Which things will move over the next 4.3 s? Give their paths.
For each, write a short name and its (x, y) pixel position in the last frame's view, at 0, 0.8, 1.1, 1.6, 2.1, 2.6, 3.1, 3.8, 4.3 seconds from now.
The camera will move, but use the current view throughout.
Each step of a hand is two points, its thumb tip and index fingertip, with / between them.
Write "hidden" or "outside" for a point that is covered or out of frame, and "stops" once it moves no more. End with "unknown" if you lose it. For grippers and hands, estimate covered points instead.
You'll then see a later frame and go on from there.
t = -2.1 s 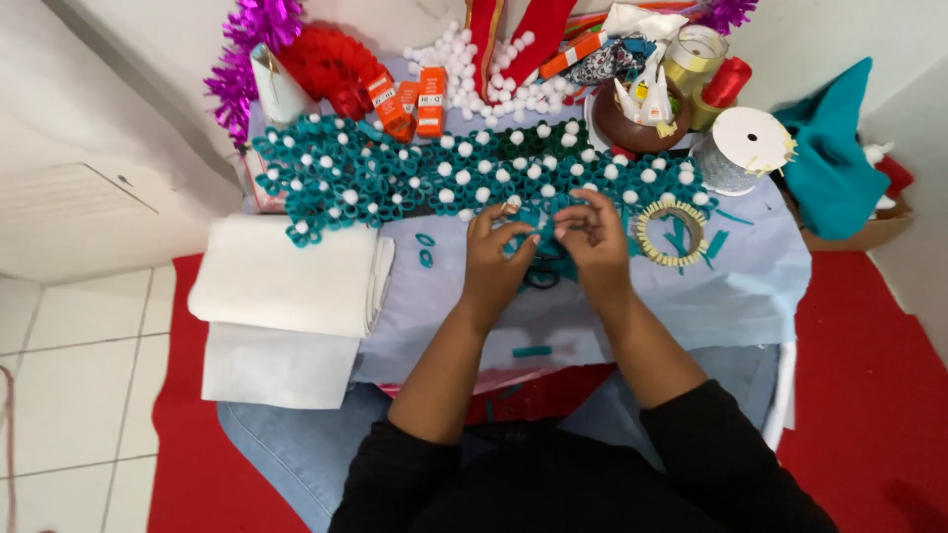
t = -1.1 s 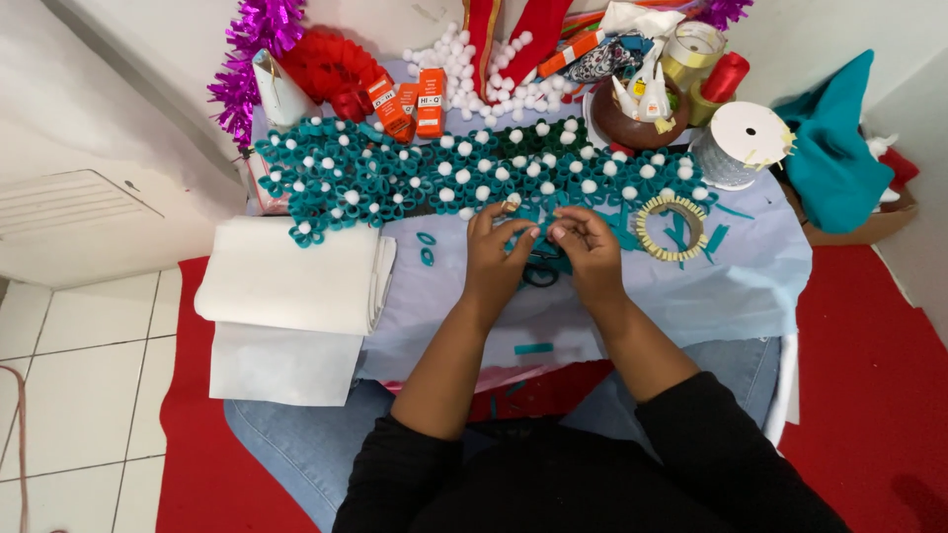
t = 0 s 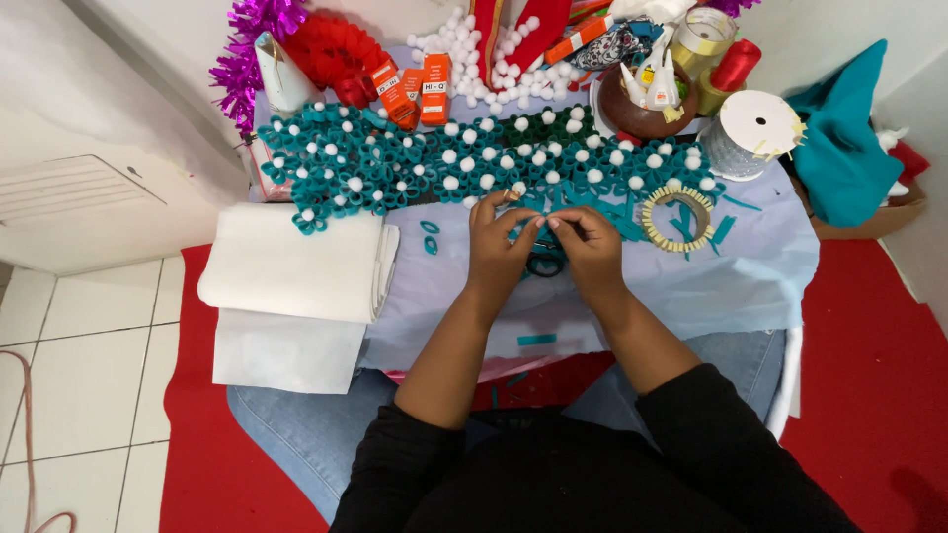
teal felt strip loop: (541, 219) (540, 220) (541, 220) (539, 218) (541, 222) (548, 227) (527, 220) (487, 227) (460, 232)
left hand: (540, 219)/(536, 220) (539, 220)/(538, 220) (540, 220)/(537, 219) (538, 218)/(538, 219) (543, 223)/(542, 225) (550, 236)/(546, 219) (541, 222)/(521, 221) (520, 223)/(522, 204) (542, 225)/(550, 217)
right hand: (551, 221)/(548, 221) (549, 221)/(546, 204) (550, 222)/(546, 221) (546, 224)/(544, 223) (550, 224)/(542, 226) (548, 235)/(550, 215) (563, 227)/(561, 220) (648, 200)/(647, 206) (600, 217)/(611, 217)

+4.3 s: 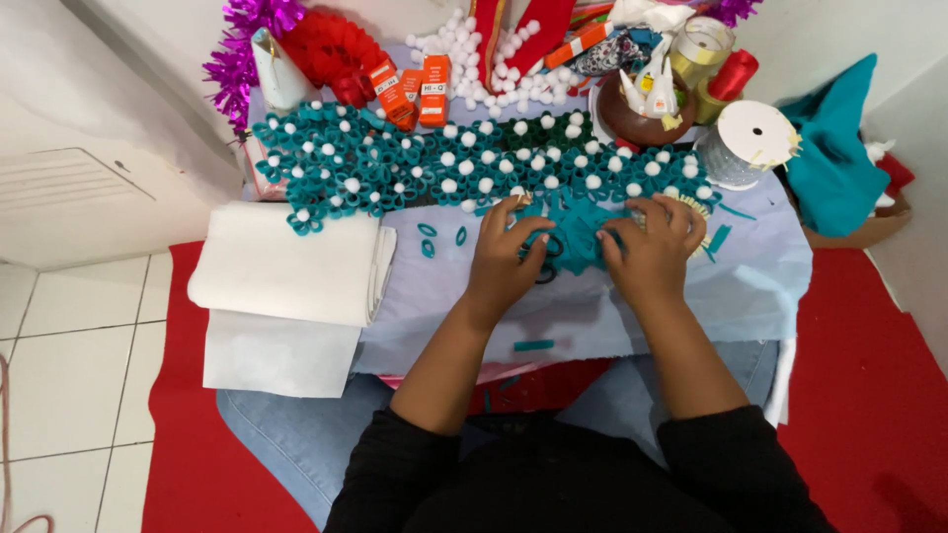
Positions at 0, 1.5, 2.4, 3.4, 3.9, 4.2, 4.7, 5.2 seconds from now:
right hand: (601, 228)/(611, 228) (559, 245)/(562, 248) (560, 246)/(563, 231) (563, 248)/(570, 209) (573, 243)/(579, 215) (572, 242)/(580, 217) (590, 243)/(599, 225) (721, 234)/(719, 242)

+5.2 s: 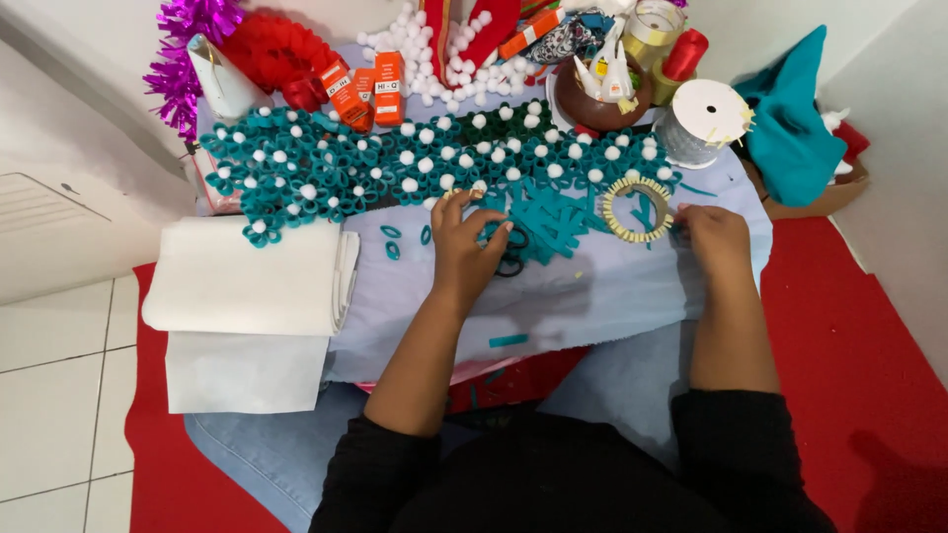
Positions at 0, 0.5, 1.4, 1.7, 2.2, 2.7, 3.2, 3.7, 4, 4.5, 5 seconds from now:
right hand: (680, 207)/(679, 215) (678, 209)/(678, 213) (682, 204)/(677, 210) (654, 192)/(652, 194) (523, 219)/(518, 220) (517, 219)/(514, 222) (516, 220)/(512, 222) (515, 220)/(513, 220) (518, 218)/(509, 210) (520, 222)/(516, 225) (519, 222)/(514, 220)

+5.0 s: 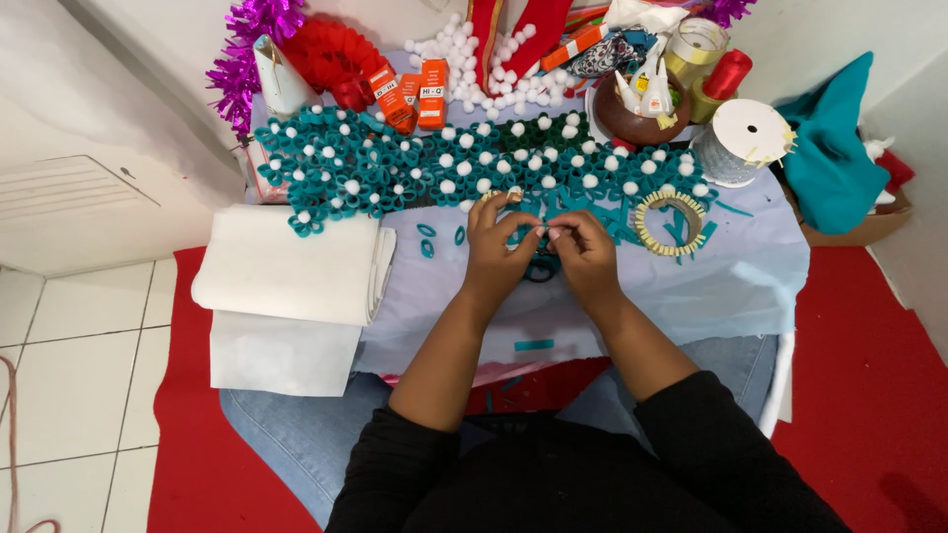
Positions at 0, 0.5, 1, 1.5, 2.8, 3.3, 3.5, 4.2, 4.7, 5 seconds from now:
teal felt strip loop: (542, 227) (544, 227) (547, 227) (552, 235) (458, 247) (454, 235) stops
teal felt strip loop: hidden hidden hidden hidden hidden hidden hidden hidden (579, 227) (567, 211)
left hand: (541, 227)/(538, 227) (545, 229)/(538, 229) (547, 229)/(545, 228) (549, 236)/(545, 232) (540, 211)/(519, 218) (556, 242)/(567, 203) (539, 217)/(542, 192) (547, 233)/(559, 233) (530, 226)/(546, 221) (527, 225)/(542, 215)
right hand: (553, 228)/(549, 225) (556, 228)/(549, 225) (557, 225)/(551, 229) (553, 238)/(558, 230) (477, 256)/(475, 240) (504, 291)/(490, 259) (564, 250)/(558, 220) (575, 235)/(564, 224) (588, 233)/(575, 220) (569, 215)/(565, 201)

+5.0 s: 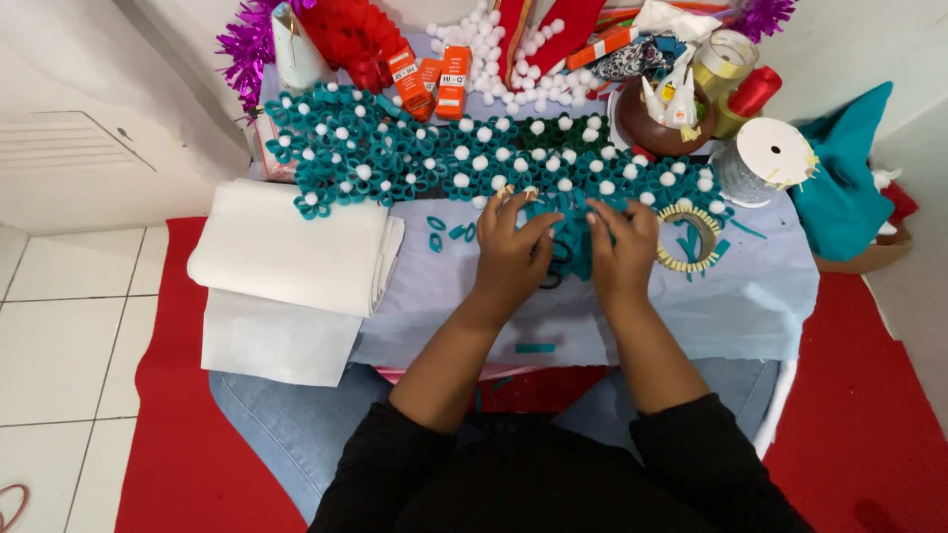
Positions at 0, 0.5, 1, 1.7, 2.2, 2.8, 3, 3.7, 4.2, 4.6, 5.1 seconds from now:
teal felt strip loop: (588, 215) (568, 233) (570, 232) stops
left hand: (547, 227)/(564, 217) (559, 231)/(566, 222) (560, 232)/(558, 227) (570, 236)/(571, 231) (569, 236)/(563, 237) (568, 233)/(561, 233) (566, 232)/(561, 232) (568, 234)/(567, 231) (569, 235)/(568, 229) (573, 238)/(569, 232) (575, 239)/(565, 237)
right hand: (590, 218)/(587, 204) (572, 231)/(572, 221) (585, 231)/(595, 211) (581, 236)/(587, 228) (578, 235)/(572, 230) (572, 241)/(573, 230) (572, 244)/(574, 233) (569, 244)/(576, 231) (580, 235)/(584, 229) stops

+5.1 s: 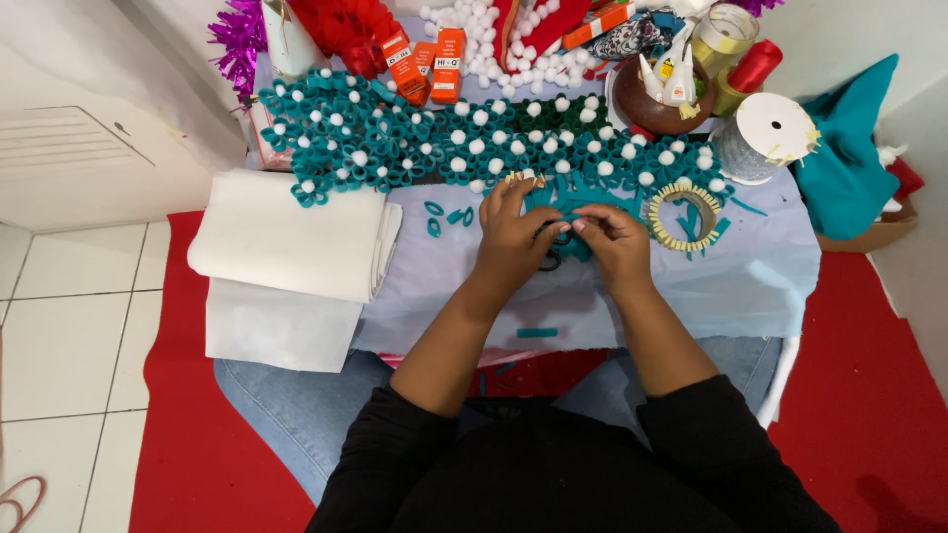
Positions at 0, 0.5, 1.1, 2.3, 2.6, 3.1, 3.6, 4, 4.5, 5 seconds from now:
right hand: (573, 225)/(576, 213) (581, 224)/(584, 215) (732, 224)/(736, 228) (581, 216)/(579, 214) (581, 223)/(580, 222) (572, 221)/(570, 225) (571, 223)/(571, 221) (574, 224)/(571, 214) stops

